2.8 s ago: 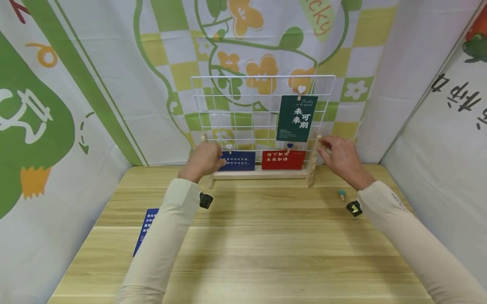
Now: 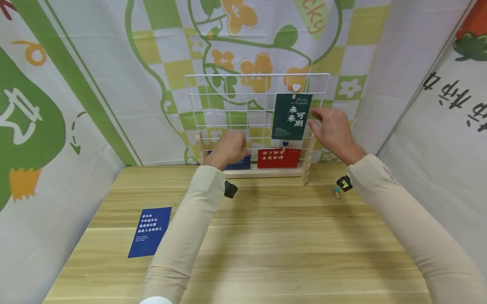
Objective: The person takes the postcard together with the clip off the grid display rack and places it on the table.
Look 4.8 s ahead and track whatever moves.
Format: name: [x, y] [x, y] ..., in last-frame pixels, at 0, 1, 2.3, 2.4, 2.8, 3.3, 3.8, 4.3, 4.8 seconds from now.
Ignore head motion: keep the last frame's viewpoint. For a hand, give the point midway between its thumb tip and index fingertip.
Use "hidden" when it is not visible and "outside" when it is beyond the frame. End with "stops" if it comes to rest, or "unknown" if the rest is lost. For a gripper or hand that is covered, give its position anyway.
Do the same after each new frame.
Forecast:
left hand: [239, 151] [246, 147] [252, 142] [253, 141] [254, 140] [260, 140] [262, 136] stops
right hand: [300, 117] [298, 104] [291, 87] [290, 87] [289, 86] [287, 85] stops

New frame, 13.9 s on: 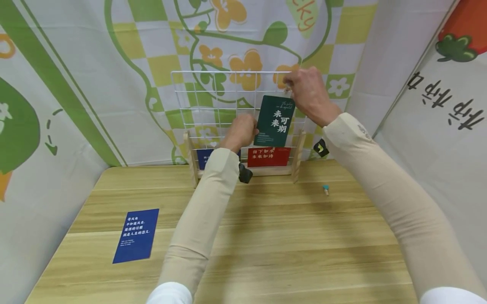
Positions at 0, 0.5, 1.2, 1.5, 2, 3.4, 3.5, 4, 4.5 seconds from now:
green postcard with white writing: [275, 122] [272, 122] [265, 124] [263, 125] [261, 126] [253, 129] [253, 129] [249, 132] [246, 134]
wooden clip with white heart: [288, 89] [289, 90] [292, 90] [291, 91] [292, 91] [294, 93] stops
left hand: [250, 133] [247, 134] [241, 136] [240, 137] [237, 138] [228, 141] [228, 142] [224, 143] [222, 146]

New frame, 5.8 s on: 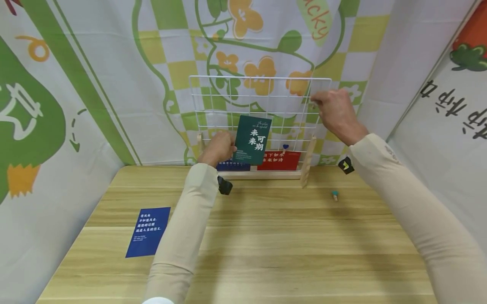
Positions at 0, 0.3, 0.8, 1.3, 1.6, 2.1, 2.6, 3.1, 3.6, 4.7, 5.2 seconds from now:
green postcard with white writing: [252, 140] [251, 141] [250, 141] [248, 142] [248, 144] [245, 146] [243, 147] [240, 148] [237, 151] [233, 154] [231, 156]
wooden clip with white heart: [314, 105] [315, 105] [318, 107] [320, 111] [322, 112] [324, 113] [326, 117] [328, 120] [331, 123] [332, 129] [333, 132]
left hand: [228, 150] [228, 151] [226, 151] [223, 152] [222, 153] [221, 155] [220, 158] [217, 160] [215, 161] [209, 164] [206, 168]
right hand: [305, 101] [306, 102] [309, 104] [311, 107] [314, 108] [316, 110] [317, 114] [320, 116] [321, 118] [323, 124] [324, 126]

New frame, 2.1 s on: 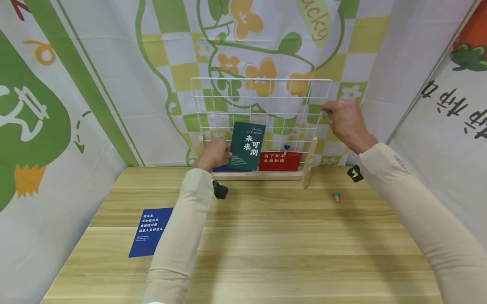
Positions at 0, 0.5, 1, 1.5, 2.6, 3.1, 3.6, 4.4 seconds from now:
green postcard with white writing: [247, 147] [244, 148] [241, 149] [238, 151] [234, 155] [232, 157] [229, 159] [227, 163]
wooden clip with white heart: [324, 114] [326, 117] [328, 120] [331, 124] [333, 129] [333, 132] [333, 135] [333, 139]
left hand: [223, 156] [221, 158] [219, 160] [216, 162] [211, 165] [208, 168] [208, 171] [205, 174]
right hand: [317, 111] [318, 114] [320, 116] [322, 119] [324, 124] [324, 127] [325, 131] [325, 135]

